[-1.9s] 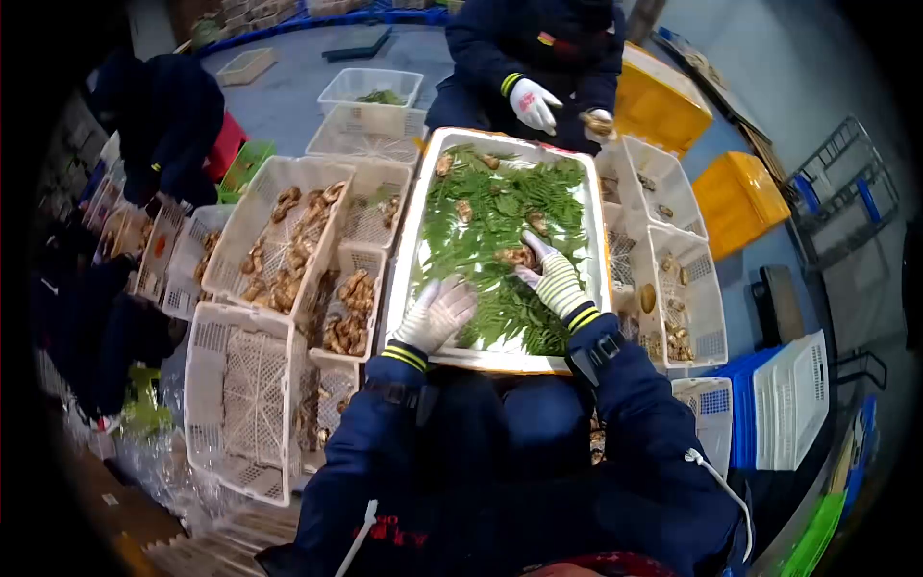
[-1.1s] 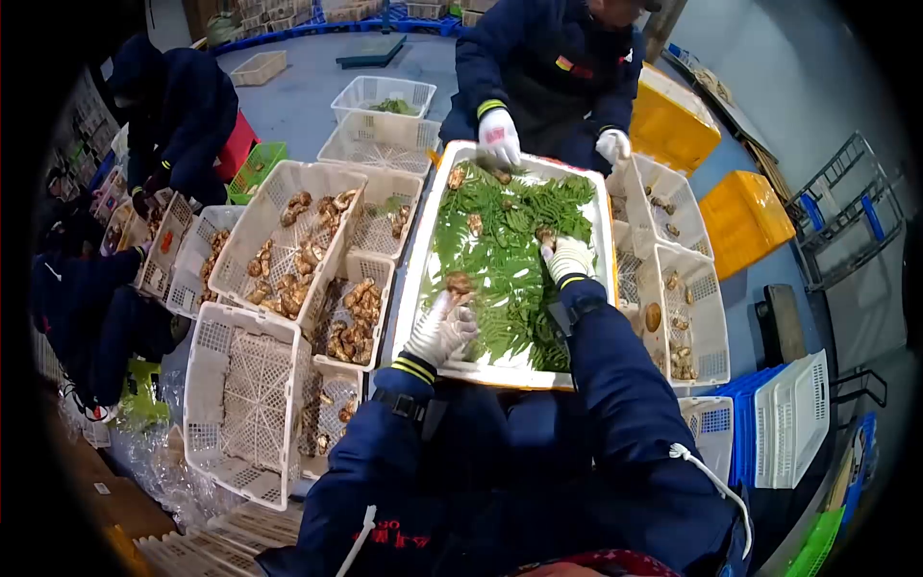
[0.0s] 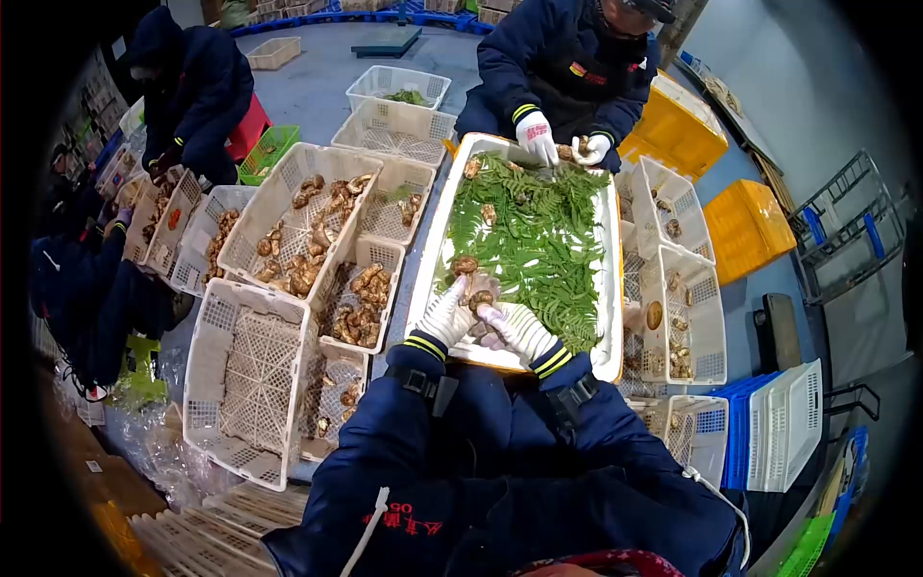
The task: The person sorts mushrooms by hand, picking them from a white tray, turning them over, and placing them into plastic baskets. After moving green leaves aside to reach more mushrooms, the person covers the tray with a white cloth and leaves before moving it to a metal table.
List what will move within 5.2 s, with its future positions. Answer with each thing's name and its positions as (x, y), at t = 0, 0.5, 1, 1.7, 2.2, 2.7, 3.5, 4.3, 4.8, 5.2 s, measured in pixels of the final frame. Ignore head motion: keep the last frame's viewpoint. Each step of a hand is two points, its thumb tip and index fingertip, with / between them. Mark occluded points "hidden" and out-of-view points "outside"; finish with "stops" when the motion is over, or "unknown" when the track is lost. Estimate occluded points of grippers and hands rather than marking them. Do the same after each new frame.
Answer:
brown-capped mushroom: (464, 270) (469, 272) (488, 278) (632, 317) hidden hidden hidden hidden hidden hidden
brown-capped mushroom: (482, 301) (670, 316) hidden hidden hidden hidden hidden hidden hidden hidden
small brown mushroom: hidden hidden hidden hidden (532, 204) (526, 202) (494, 284) (640, 330) hidden hidden
left hand: (462, 277)/(481, 272) (463, 276)/(487, 282) (473, 283)/(483, 282) (476, 286)/(473, 269) (469, 277)/(483, 276) (460, 274)/(482, 279) (479, 288)/(484, 272) (476, 282)/(485, 274) (473, 280)/(483, 274) (469, 277)/(484, 271)
right hand: (483, 308)/(476, 317) (690, 311)/(676, 306) (556, 281)/(547, 272) (653, 312)/(630, 308) (691, 377)/(679, 371) (527, 207)/(538, 198) (512, 280)/(495, 290) (651, 315)/(643, 318) (580, 226)/(582, 214) (485, 218)/(497, 208)

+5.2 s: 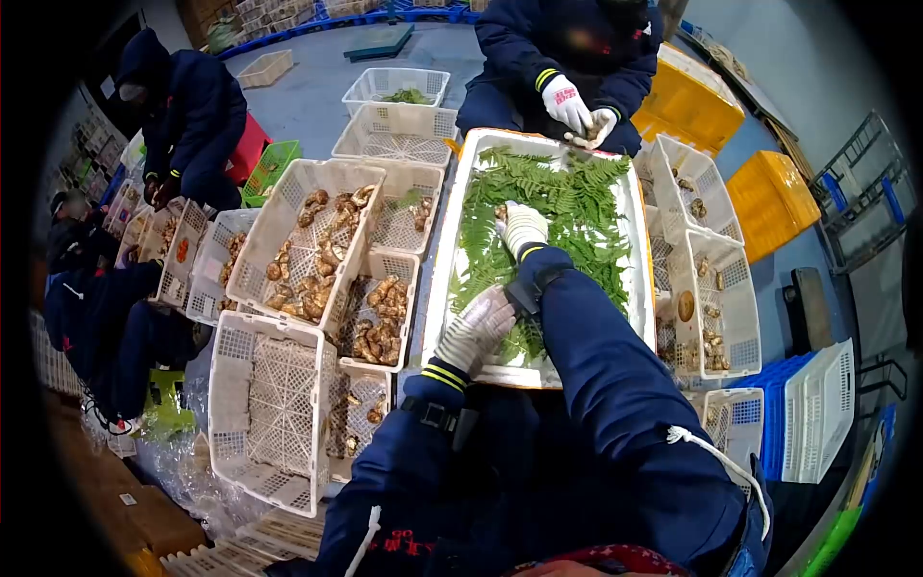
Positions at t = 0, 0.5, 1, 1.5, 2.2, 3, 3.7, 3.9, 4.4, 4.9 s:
small pale mushroom: (502, 213) (535, 256) (529, 339) (521, 350) (535, 364) hidden hidden hidden hidden hidden
white cloth: (512, 365) (512, 365) (512, 365) (512, 365) (512, 365) (512, 365) (552, 291) (556, 284) (549, 260) (545, 270)
green fern leaves: (542, 231) (542, 231) (542, 231) (542, 231) (542, 231) (542, 231) (561, 288) (566, 286) (652, 246) (662, 227)
left hand: (484, 299)/(501, 287) (481, 299)/(491, 285) (507, 336)/(525, 323) (508, 342)/(516, 332) (520, 342)/(525, 348) (433, 319)/(443, 311) (464, 347)/(469, 340) (465, 346)/(474, 341) (478, 234)/(471, 213) (479, 227)/(473, 207)
right hand: (499, 223)/(511, 210) (547, 265)/(539, 252) (534, 369)/(537, 326) (545, 346)/(532, 340) (540, 375)/(537, 344) (644, 334)/(644, 323) (626, 358)/(620, 353) (624, 355)/(623, 354) (629, 283)/(637, 247) (616, 266)/(622, 263)

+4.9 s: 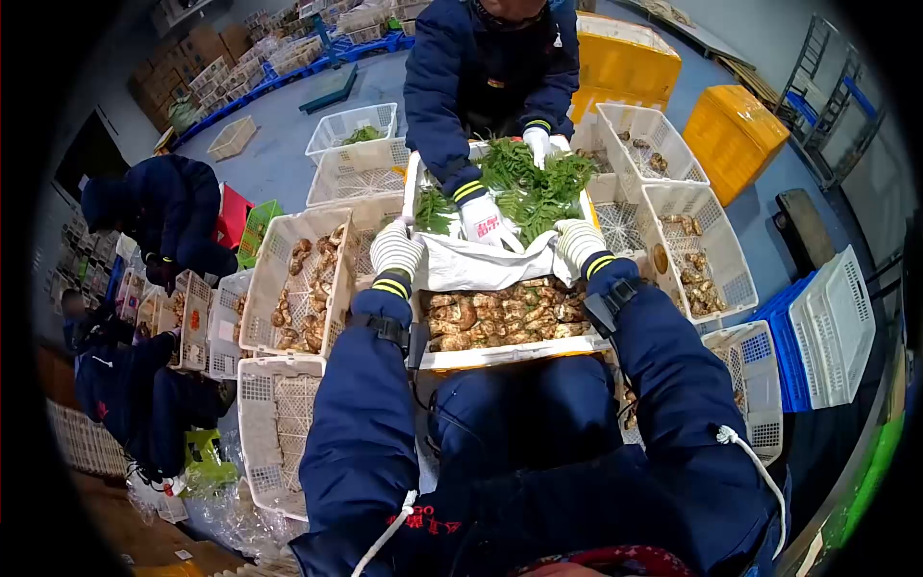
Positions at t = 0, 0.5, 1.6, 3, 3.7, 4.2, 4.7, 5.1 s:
white cloth: (487, 257) (487, 252) (490, 259) (495, 245) (482, 234) (500, 228) (492, 177) (476, 151)
green fern leaves: (522, 188) (334, 146) stops
left hand: (416, 236)/(409, 221) (411, 252)/(404, 239) (408, 276)/(403, 262) (406, 272)/(401, 260) (429, 237)/(425, 222) (449, 272)/(439, 251) (445, 314)/(439, 295) (443, 315)/(439, 296)
right hand: (551, 236)/(560, 232) (551, 238)/(560, 238) (563, 254)/(571, 226) (555, 257)/(561, 242) (516, 227)/(515, 208) (511, 259)/(502, 242) (531, 167)/(525, 146) (535, 120)/(530, 104)

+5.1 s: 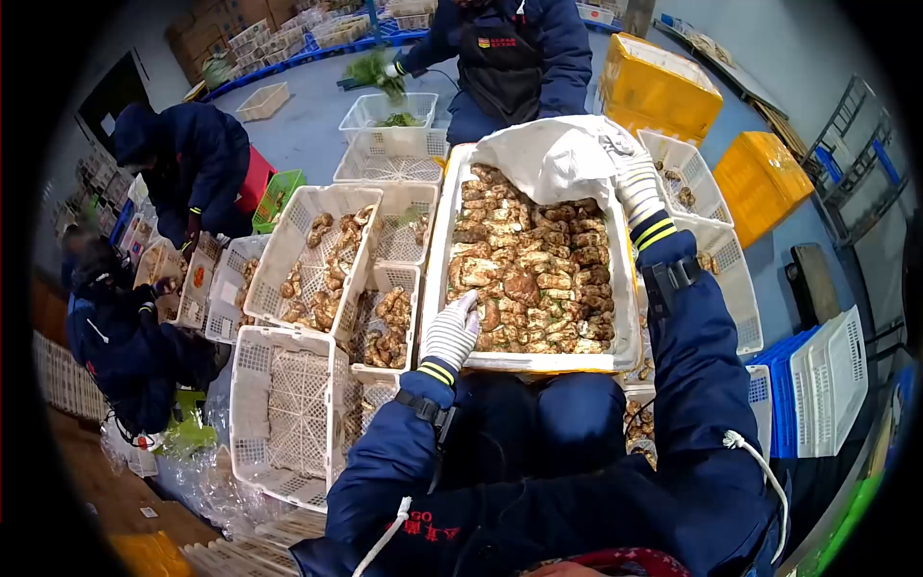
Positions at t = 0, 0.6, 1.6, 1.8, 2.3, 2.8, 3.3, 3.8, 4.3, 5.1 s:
white cloth: (551, 157) (530, 197) (516, 198) (507, 192) (507, 192) (507, 192) (507, 192) (507, 192) (507, 192) hidden
thick brown mushroom: hidden hidden (473, 339) (473, 339) (473, 339) (469, 335) (468, 323) (486, 306) (481, 296) (648, 406)
left hand: (475, 314)/(473, 294) (475, 312)/(474, 293) (440, 305)/(429, 282) (434, 303)/(417, 282) (429, 301)/(412, 282) (435, 303)/(421, 282) (439, 302)/(425, 281) (476, 313)/(462, 282) (473, 307)/(464, 291) (528, 323)/(530, 310)
right hand: (602, 138)/(599, 121) (567, 178)/(576, 163) (581, 193)/(587, 161) (545, 225)/(538, 193) (494, 340)/(467, 324) (486, 343)/(461, 320) (463, 341)/(468, 312) (505, 280)/(496, 296) (512, 277)/(493, 293) (660, 398)/(654, 399)

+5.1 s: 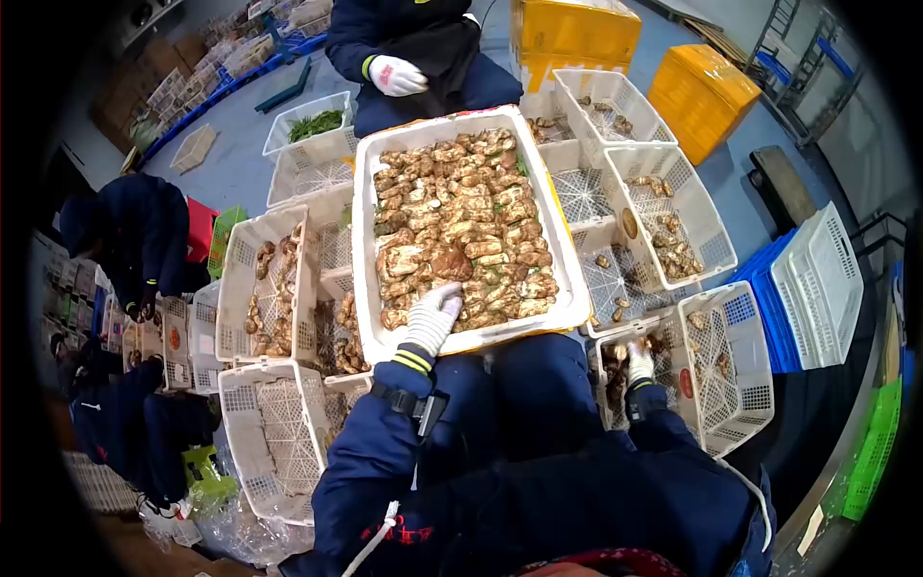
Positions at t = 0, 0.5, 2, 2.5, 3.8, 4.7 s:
thick mottled mushroom: hidden (528, 283) (508, 281) (506, 283) (625, 363) hidden
left hand: (456, 301)/(456, 286) (529, 279)/(530, 279) (497, 303)/(485, 267) (478, 302)/(477, 286) (533, 313)/(540, 282) (527, 306)/(540, 294)
right hand: (632, 340)/(628, 341) (631, 340)/(628, 337) (527, 280)/(521, 263) (513, 291)/(515, 264) (633, 351)/(638, 349) (552, 282)/(544, 267)

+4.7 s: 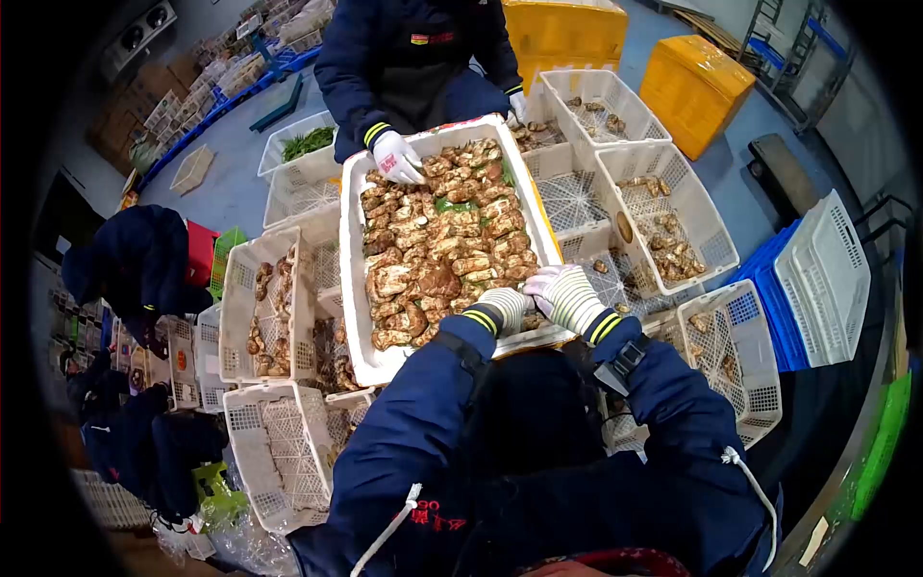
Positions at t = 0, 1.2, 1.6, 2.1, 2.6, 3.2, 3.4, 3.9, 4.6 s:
long mottled mushroom: (531, 314) (504, 295) (627, 284) (621, 387) hidden hidden hidden hidden hidden
slender pale mushroom: hidden hidden hidden hidden hidden (498, 290) (512, 291) (494, 301) (529, 292)
left hand: (515, 323)/(529, 310) (485, 297)/(493, 266) (439, 284)/(436, 268) (467, 295)/(478, 283) (469, 293)/(475, 279) (496, 302)/(492, 272) (510, 307)/(506, 279) (487, 284)/(513, 300) (509, 291)/(529, 318)
right hand: (536, 299)/(528, 284) (525, 287)/(504, 294) (631, 306)/(616, 305) (622, 379)/(645, 379) (628, 293)/(635, 278) (536, 279)/(533, 274) (521, 299)/(518, 280) (507, 286)/(496, 275) (534, 298)/(525, 272)

